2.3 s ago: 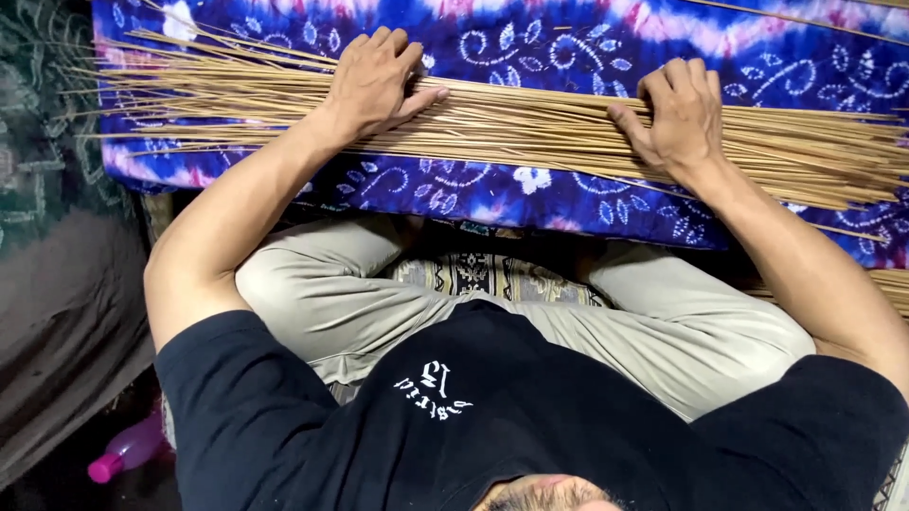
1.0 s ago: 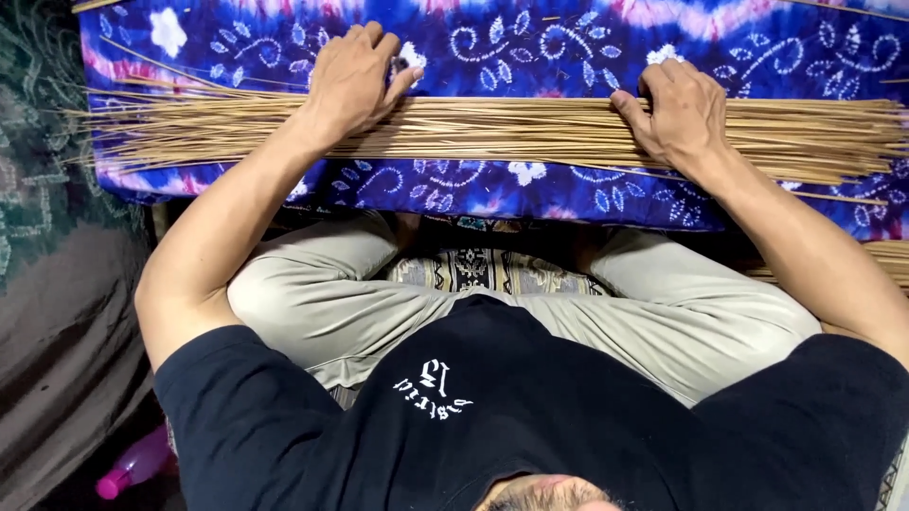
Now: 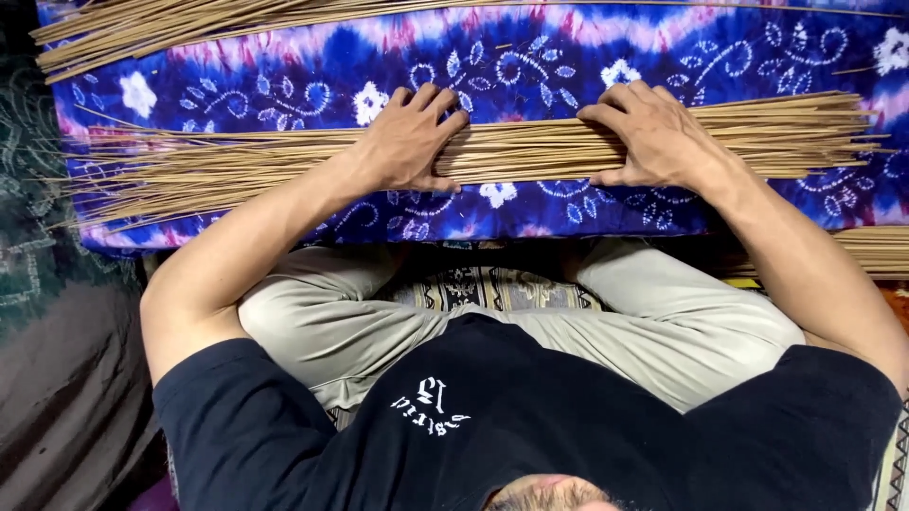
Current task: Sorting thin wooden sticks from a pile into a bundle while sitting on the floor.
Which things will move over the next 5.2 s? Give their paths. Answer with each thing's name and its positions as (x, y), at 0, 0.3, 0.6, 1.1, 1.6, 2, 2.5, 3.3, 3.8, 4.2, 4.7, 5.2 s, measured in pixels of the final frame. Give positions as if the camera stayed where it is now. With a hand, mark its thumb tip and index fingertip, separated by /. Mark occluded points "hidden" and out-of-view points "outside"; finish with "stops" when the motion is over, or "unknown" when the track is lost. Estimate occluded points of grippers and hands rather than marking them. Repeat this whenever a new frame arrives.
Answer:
thin wooden stick: hidden (512, 3) (512, 3) (512, 3) (512, 3) (512, 3) (512, 3) (526, 13) outside outside (474, 80) (470, 122)
left hand: (459, 188)/(460, 113) (459, 191)/(460, 114) (458, 184)/(462, 116) (470, 192)/(458, 117) (470, 193)/(455, 119) (463, 189)/(452, 122) (452, 60)/(431, 17) (438, 54)/outside (413, 18)/(405, 11) outside (437, 72)/(426, 62) (444, 137)/(431, 136)
right hand: (598, 185)/(584, 111) (610, 182)/(585, 109) (608, 191)/(587, 113) (614, 175)/(591, 114) (612, 177)/(594, 113) (606, 186)/(594, 117) (591, 57)/(606, 24) (619, 10)/(608, 14) outside outside (552, 67)/(556, 70) (535, 133)/(545, 132)

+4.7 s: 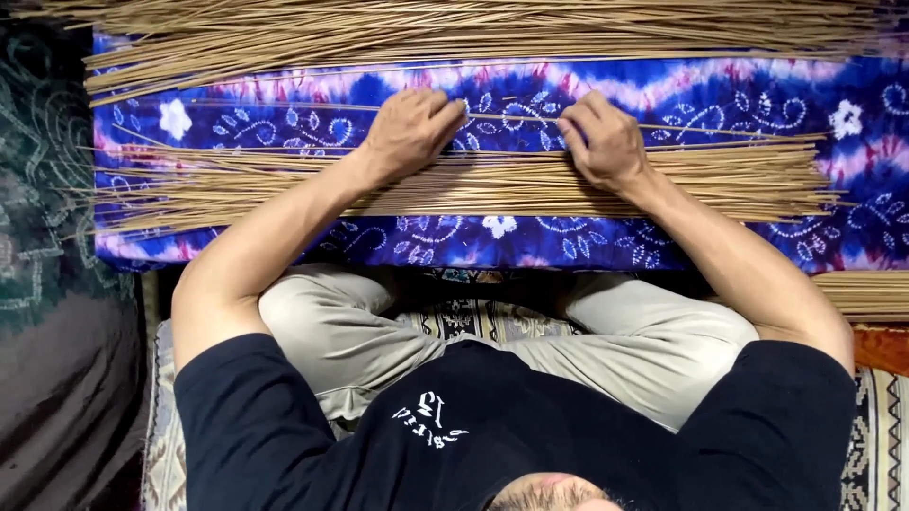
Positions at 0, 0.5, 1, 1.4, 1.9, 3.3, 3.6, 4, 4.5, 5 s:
thin wooden stick: (504, 118) (495, 153) hidden hidden hidden hidden hidden hidden hidden hidden
thin wooden stick: hidden hidden hidden (498, 63) (489, 81) (502, 62) (475, 53) (489, 134) (488, 148) (489, 151)
left hand: (465, 114)/(454, 106) (463, 172)/(451, 170) (481, 135)/(460, 116) (460, 103)/(445, 61) (454, 101)/(441, 66) (426, 64)/(430, 48) (457, 49)/(440, 43) (473, 132)/(473, 132) (442, 161)/(444, 157) (456, 163)/(451, 162)
right hand: (563, 118)/(566, 121) (546, 173)/(554, 173) (537, 123)/(542, 115) (561, 94)/(574, 64) (575, 89)/(581, 91) (605, 67)/(596, 69) (613, 65)/(602, 68) (531, 140)/(538, 138) (541, 162)/(547, 159) (530, 166)/(549, 165)

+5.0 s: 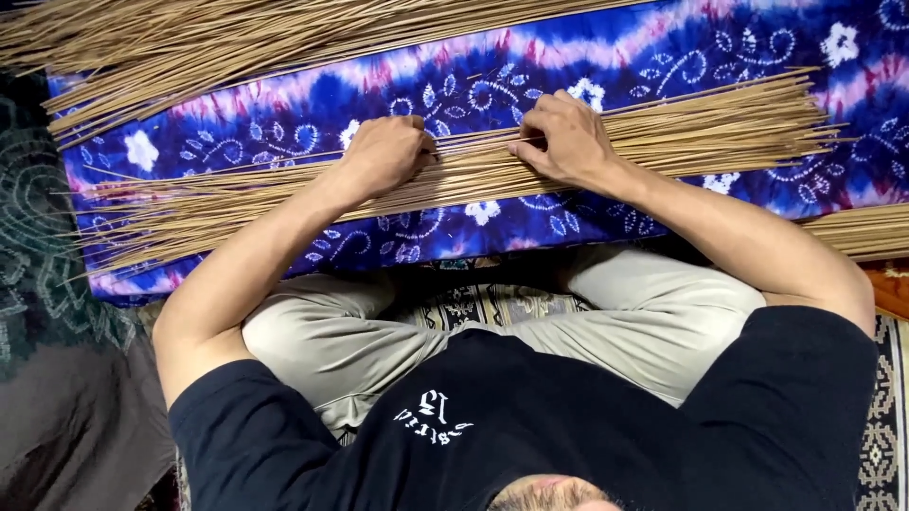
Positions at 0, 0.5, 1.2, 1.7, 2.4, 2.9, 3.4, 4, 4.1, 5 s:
thin wooden stick: hidden hidden hidden hidden (448, 35) (448, 42) (451, 25) (460, 17) (459, 19) (461, 31)
left hand: (434, 153)/(429, 152) (417, 75)/(410, 50) (411, 68)/(396, 28) (416, 58)/(399, 26) (391, 48)/(395, 23) (403, 45)/(396, 35) (426, 33)/(410, 36) (447, 27)/outside (447, 23)/(411, 6) (440, 30)/outside
right hand: (511, 144)/(531, 140) (534, 61)/(540, 42) (527, 42)/(538, 9) (525, 41)/outside (558, 37)/(538, 1) (546, 19)/(539, 16) outside (557, 8)/outside (560, 5)/outside outside

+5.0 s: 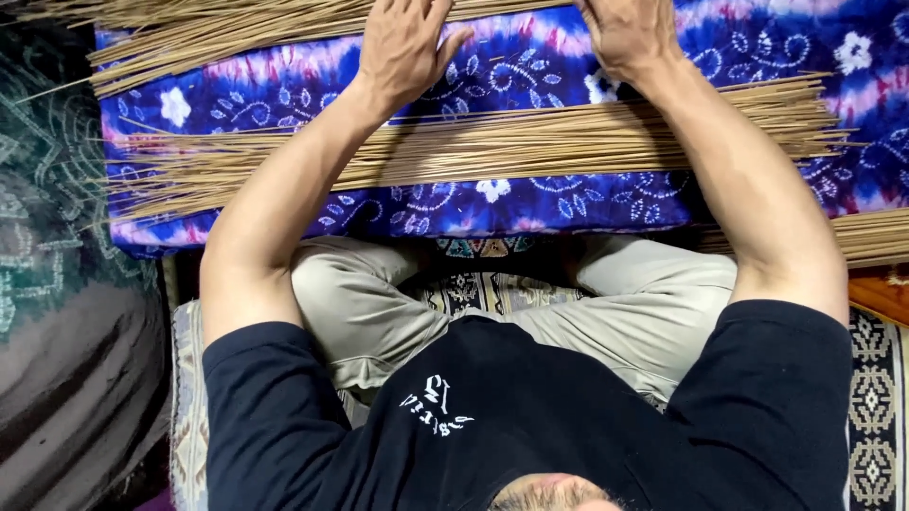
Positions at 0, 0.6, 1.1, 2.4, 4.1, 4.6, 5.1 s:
thin wooden stick: (491, 28) (492, 37) (497, 114) hidden hidden hidden hidden
left hand: (471, 25)/outside (471, 43)/(471, 6) (480, 142)/(469, 150) (458, 19)/(456, 4) (399, 8)/outside (417, 14)/(404, 4) (415, 0)/outside
right hand: outside/(589, 1) (557, 32)/(558, 31) (529, 128)/(541, 131) outside unknown

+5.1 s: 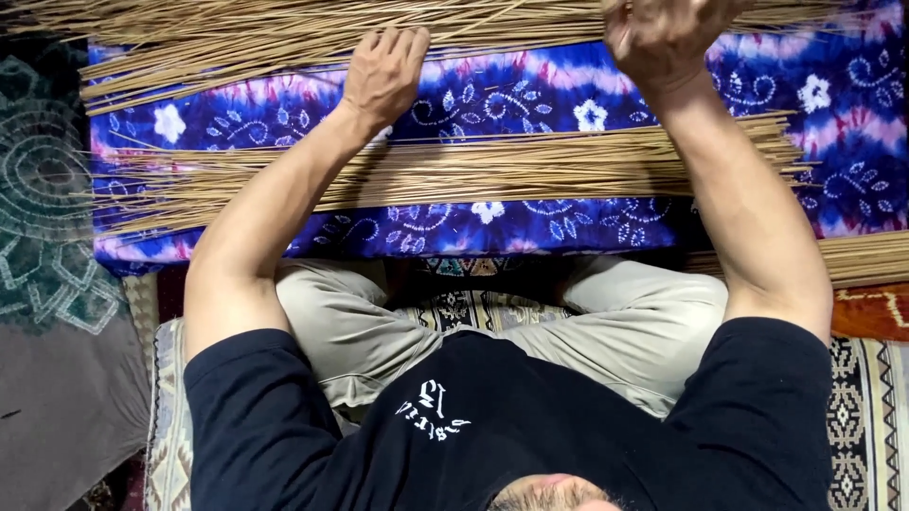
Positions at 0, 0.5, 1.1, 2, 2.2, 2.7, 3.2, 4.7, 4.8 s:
thin wooden stick: (476, 24) (491, 17) (500, 28) (472, 56) (455, 64) (476, 142) (480, 143) hidden hidden
left hand: (417, 46)/(420, 21) (460, 36)/(464, 4) (493, 50)/(489, 39) (485, 47)/(498, 39) (455, 50)/(471, 36) (466, 151)/(459, 138) (484, 164)/(463, 154) (277, 51)/(257, 36) (280, 47)/(262, 35)

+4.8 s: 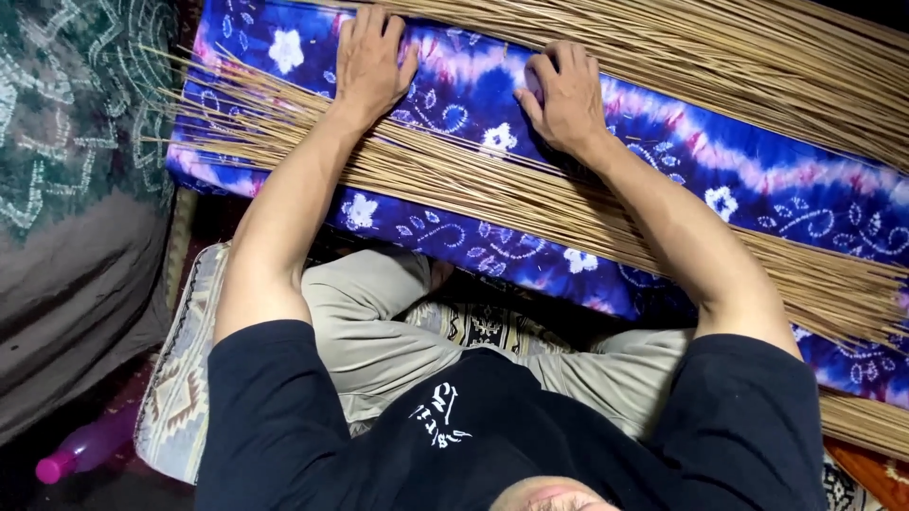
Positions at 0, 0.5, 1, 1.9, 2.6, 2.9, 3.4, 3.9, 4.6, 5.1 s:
thin wooden stick: hidden hidden hidden (654, 99) (666, 121) (675, 111) (666, 115) (658, 158) (567, 248) (563, 246)
left hand: (414, 43)/(399, 23) (436, 37)/(439, 20) (511, 74)/(520, 56) (555, 83)/(583, 71) (554, 109)/(579, 94) (554, 92)/(586, 75) (563, 63)/(598, 44) (611, 155)/(632, 142) (508, 244)/(505, 238) (511, 253)/(509, 246)
right hand: (518, 88)/(532, 70) (620, 94)/(626, 80) (679, 102)/(687, 95) (726, 126)/(716, 121) (774, 134)/(792, 132) (770, 138)/(787, 132) (740, 162)/(770, 142) (722, 173)/(718, 175) (621, 279)/(627, 282) (611, 279)/(617, 279)

